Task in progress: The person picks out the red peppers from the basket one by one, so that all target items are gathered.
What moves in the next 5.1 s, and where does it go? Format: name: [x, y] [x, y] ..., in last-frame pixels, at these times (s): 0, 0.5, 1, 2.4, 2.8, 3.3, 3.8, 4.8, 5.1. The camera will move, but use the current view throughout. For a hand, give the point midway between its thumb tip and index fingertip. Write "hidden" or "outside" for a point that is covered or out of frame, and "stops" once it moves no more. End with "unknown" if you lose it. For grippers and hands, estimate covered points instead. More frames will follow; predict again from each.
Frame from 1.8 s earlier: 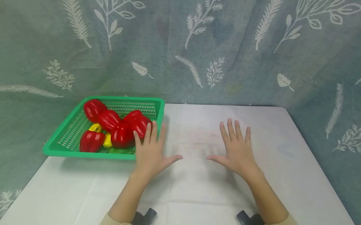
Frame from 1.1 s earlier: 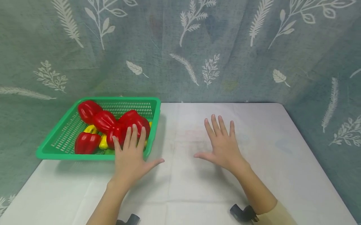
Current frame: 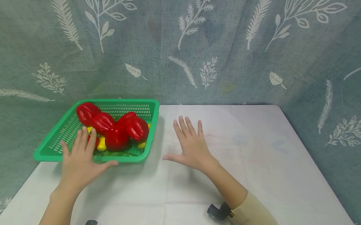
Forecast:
green plastic basket: [102, 131] [102, 131] [102, 131] [102, 131] [102, 132] [103, 132] [103, 132] [112, 133] [115, 133]
red bell pepper: [138, 129] [138, 129] [138, 129] [138, 130] [139, 130] [141, 130] [141, 130] [150, 130] [153, 130]
red bell pepper: [103, 123] [103, 123] [103, 123] [103, 124] [104, 125] [105, 124] [105, 124] [113, 125] [115, 126]
red bell pepper: [117, 138] [117, 138] [117, 138] [117, 139] [119, 139] [121, 139] [120, 139] [128, 140] [131, 140]
left hand: [100, 145] [76, 147] [52, 148] [43, 147] [42, 149] [44, 150] [47, 148] [58, 149] [62, 148]

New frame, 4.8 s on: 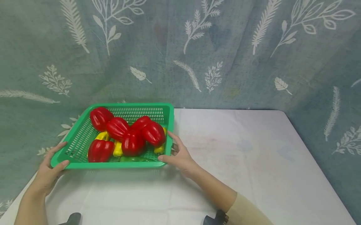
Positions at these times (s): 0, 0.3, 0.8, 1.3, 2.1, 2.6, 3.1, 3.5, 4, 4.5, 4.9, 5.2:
green plastic basket: [116, 136] [120, 136] [125, 138] [132, 138] [147, 140] [159, 141] [167, 142] [176, 142] stops
red bell pepper: [154, 134] [157, 134] [163, 135] [169, 135] [182, 138] [192, 138] [200, 139] [208, 140] stops
red bell pepper: [117, 128] [120, 129] [126, 129] [132, 130] [144, 132] [155, 133] [162, 133] [170, 133] stops
red bell pepper: [133, 143] [136, 144] [142, 144] [147, 145] [161, 147] [172, 148] [179, 149] [187, 148] stops
left hand: [62, 151] [66, 150] [73, 151] [79, 153] [93, 153] [106, 154] [116, 153] [124, 151] stops
right hand: [157, 142] [161, 142] [168, 143] [174, 145] [189, 148] [202, 150] [210, 151] [219, 152] [220, 150] [218, 138] [206, 130] [198, 137]

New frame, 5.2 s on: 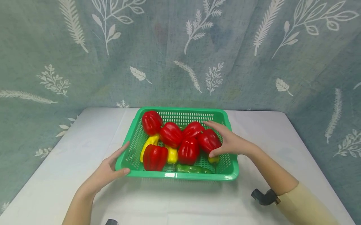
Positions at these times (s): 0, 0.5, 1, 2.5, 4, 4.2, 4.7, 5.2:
red bell pepper: [209, 142] [208, 143] [208, 143] [231, 116] [241, 122] stops
right hand: [199, 139] [199, 143] [198, 144] [223, 114] [232, 121] stops

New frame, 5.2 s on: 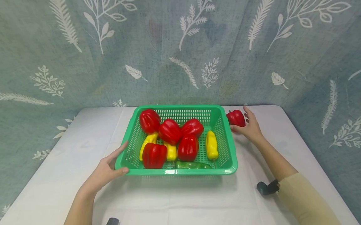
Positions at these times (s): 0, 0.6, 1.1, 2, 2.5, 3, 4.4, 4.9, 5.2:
right hand: [231, 116] [230, 114] [222, 103] [189, 97] [167, 104] [157, 118] [158, 131] [157, 132] [156, 127]

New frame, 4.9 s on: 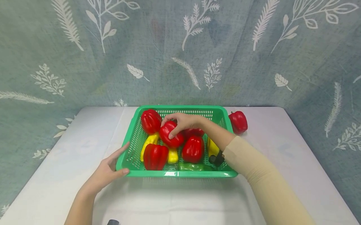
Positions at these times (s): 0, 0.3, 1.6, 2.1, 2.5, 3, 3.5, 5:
red bell pepper: [171, 134] [169, 130] [187, 113] [207, 107] [227, 107] [253, 110] [262, 116] [255, 121]
right hand: [159, 132] [158, 128] [177, 108] [196, 102] [217, 102] [241, 105] [251, 111] [244, 114]

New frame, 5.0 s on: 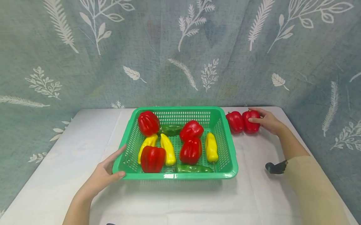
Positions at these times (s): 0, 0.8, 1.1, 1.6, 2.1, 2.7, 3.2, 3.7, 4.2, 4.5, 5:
red bell pepper: [191, 151] [191, 151] [191, 151] [191, 151] [191, 151] [191, 151] [191, 151] [191, 151] [194, 152] [200, 156] [206, 160]
right hand: [241, 115] [249, 109] [248, 105] [239, 101] [225, 105] [197, 118] [175, 139] [174, 148] [181, 153] [186, 154] [192, 161]

